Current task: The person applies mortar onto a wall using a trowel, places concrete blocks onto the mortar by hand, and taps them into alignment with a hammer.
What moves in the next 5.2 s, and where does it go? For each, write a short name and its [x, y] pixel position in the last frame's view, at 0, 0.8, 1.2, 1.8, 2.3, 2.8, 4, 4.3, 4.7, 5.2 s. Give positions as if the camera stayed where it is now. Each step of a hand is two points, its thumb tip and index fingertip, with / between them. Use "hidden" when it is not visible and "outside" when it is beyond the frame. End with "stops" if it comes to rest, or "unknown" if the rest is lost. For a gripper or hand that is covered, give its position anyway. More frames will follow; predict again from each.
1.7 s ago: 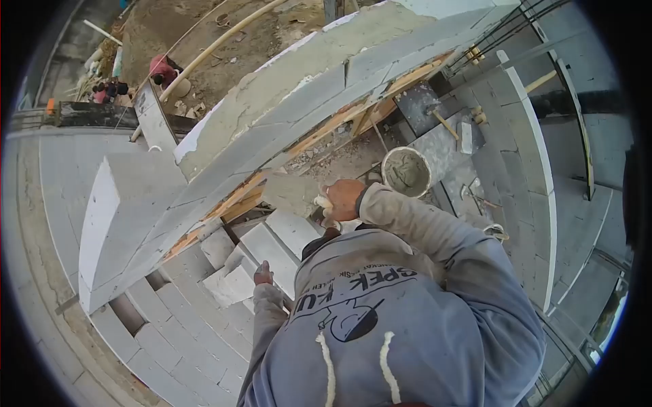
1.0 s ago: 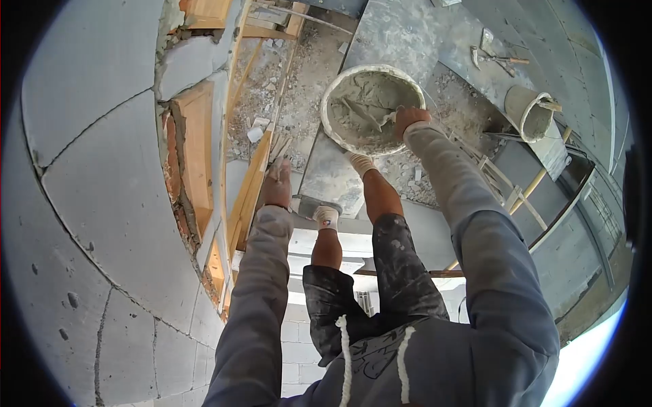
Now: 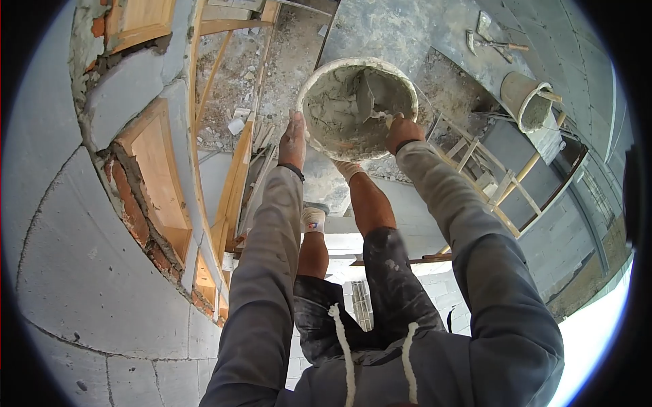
steel trowel with wooden handle: [371, 104] [363, 104] [336, 119] [342, 205] outside [186, 403] outside outside outside outside
left hand: [297, 116]/[297, 118] [249, 142]/[264, 134] [277, 107]/[290, 105] [241, 269]/[238, 250] outside outside stops
right hand: [395, 129]/[399, 124] [393, 133]/[397, 118] [360, 151]/[365, 135] [380, 280]/[380, 242] outside outside outside outside outside outside

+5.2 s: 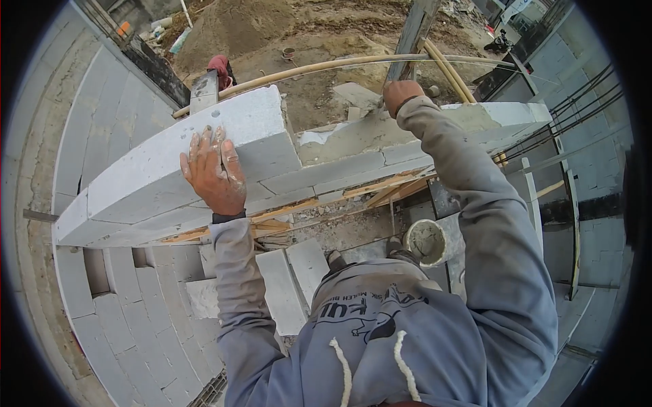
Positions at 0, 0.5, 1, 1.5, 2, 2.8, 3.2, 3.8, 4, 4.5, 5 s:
steel trowel with wooden handle: [363, 99] [432, 247] [427, 243] stops
long white concrete block: [309, 268] [309, 268] [309, 268] [309, 268] [319, 285] [306, 300] [308, 292] [369, 267] [447, 242] [484, 141] [424, 103]
left hand: [227, 145]/[220, 130] [264, 216]/[249, 216] [332, 333]/[327, 338] [346, 341]/[351, 342] [333, 331]/[336, 323] [323, 334]/[319, 348] [337, 315]/[317, 316] [335, 321]/[318, 300] [368, 310]/[363, 268] [470, 175]/[475, 98] [385, 122]/[385, 58]
right hand: [393, 99]/[394, 97] [465, 252]/[468, 248] [451, 202]/[453, 192] [348, 249]/[351, 240] [296, 236]/[300, 240] [289, 253]/[280, 244] [314, 271]/[306, 283] [400, 258]/[369, 255] [470, 242]/[444, 223] [552, 162]/[538, 110] [508, 116]/[480, 67]

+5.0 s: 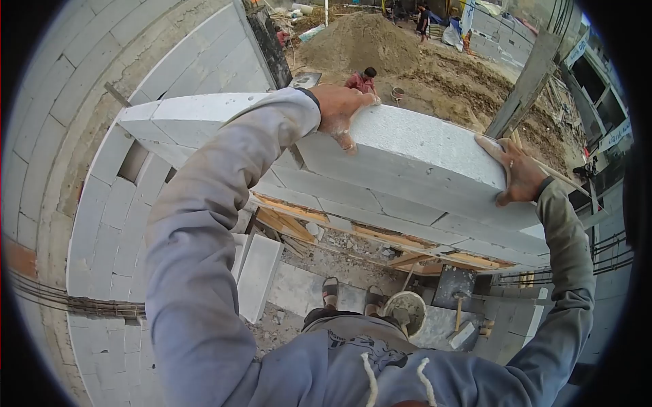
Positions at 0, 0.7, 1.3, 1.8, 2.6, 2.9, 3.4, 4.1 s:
long white concrete block: [416, 158] [397, 152] [428, 167] [433, 176] [418, 178] [407, 178] [424, 179] [420, 165]
left hand: [345, 148]/[374, 98] [334, 134]/[345, 95] [303, 150]/[302, 127] [301, 147]/[300, 124] [300, 145]/[302, 124] [297, 145]/[296, 124] [306, 144]/[306, 126] [321, 207]/[303, 189]
right hand: [505, 205]/[486, 138] [486, 196]/[463, 133] [517, 229]/[539, 213] [496, 232]/[499, 206] [495, 223]/[491, 209] [492, 231]/[493, 214] [497, 227]/[499, 209] [424, 379]/[421, 387]

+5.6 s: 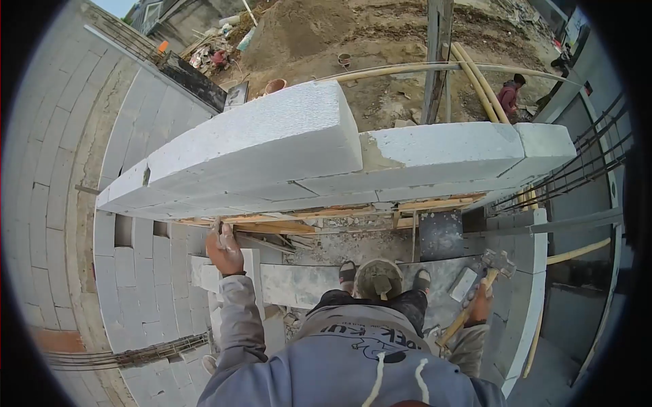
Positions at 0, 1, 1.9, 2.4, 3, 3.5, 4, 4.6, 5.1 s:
long white concrete block: [265, 148] [264, 148] [261, 142] [270, 144] [256, 147] [257, 148] [257, 145] [262, 139] [253, 139]
club hammer with wooden handle: [481, 292] [380, 181] [180, 112] [341, 128] [408, 186] [450, 177] [408, 172] [142, 95] [134, 112]
left hand: [225, 227]/[219, 220] [195, 157]/[193, 146] [176, 160]/[173, 150] [174, 156]/[173, 148] [233, 149]/[227, 135] [233, 147]/[228, 134] [231, 147]/[227, 134] [172, 164]/[173, 156] [168, 166]/[170, 158]
right hand: [484, 280]/[478, 285] [375, 160]/[376, 170] [184, 127]/[206, 106] [329, 128]/[347, 132] [420, 147]/[408, 160] [476, 137]/[463, 146] [413, 140]/[404, 156] [140, 110]/[165, 89] [136, 123]/[151, 101]

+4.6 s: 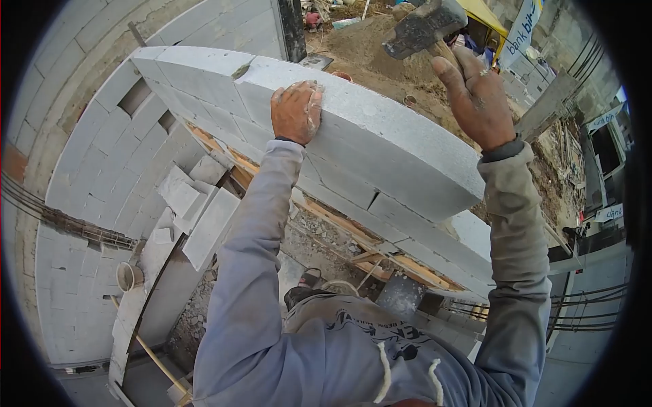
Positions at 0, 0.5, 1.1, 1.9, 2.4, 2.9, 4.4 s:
long white concrete block: [367, 134] [360, 127] [348, 130] [365, 143] [365, 139] [358, 138] [358, 138]
club hammer with wooden handle: [446, 56] [385, 34] [346, 76] [469, 261] [462, 279] hidden hidden
left hand: [317, 95]/[318, 86] [310, 91]/[313, 85] [271, 82]/[272, 74] [273, 82]/[275, 73] [275, 82]/[276, 73] [317, 109]/[320, 95] [332, 208]/[325, 192]
right hand: [438, 63]/[449, 71] [380, 44]/[399, 43] [343, 84]/[361, 80] [492, 246]/[479, 247] [478, 264]/[466, 270] [415, 335]/[417, 337] [367, 374]/[368, 381]

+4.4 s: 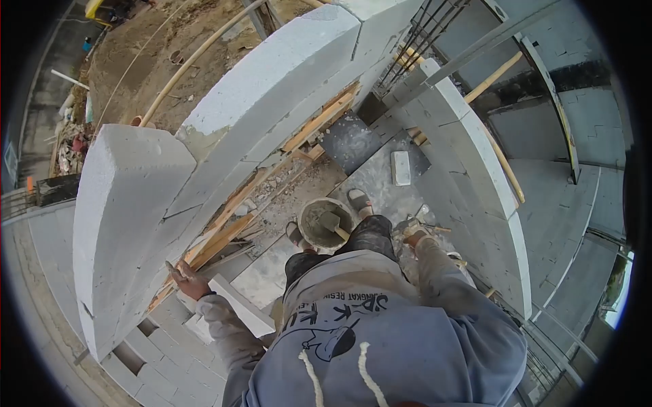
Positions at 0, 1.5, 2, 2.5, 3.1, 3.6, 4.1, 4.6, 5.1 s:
steel trowel with wooden handle: [333, 224] [336, 192] [335, 184] [327, 195] [342, 189] [333, 207] [333, 210] [342, 203] [331, 209]
white bucket of mortar: [326, 223] [334, 199] [335, 189] [332, 195] [334, 188] stops
left hand: [181, 262]/[169, 262] [315, 211]/[315, 215] [316, 201]/[318, 202] [312, 213]/[314, 214] [318, 203]/[318, 205] [313, 208]/[313, 210] [316, 212]/[317, 214] [316, 215]/[316, 215] [315, 218]/[317, 219]
right hand: [403, 241]/[413, 239] [348, 217]/[353, 215] [346, 208]/[348, 206] [340, 220]/[338, 216] [355, 214]/[356, 213] [347, 235]/[346, 231] [340, 234]/[339, 232] [348, 229]/[349, 229] [340, 231]/[338, 230]

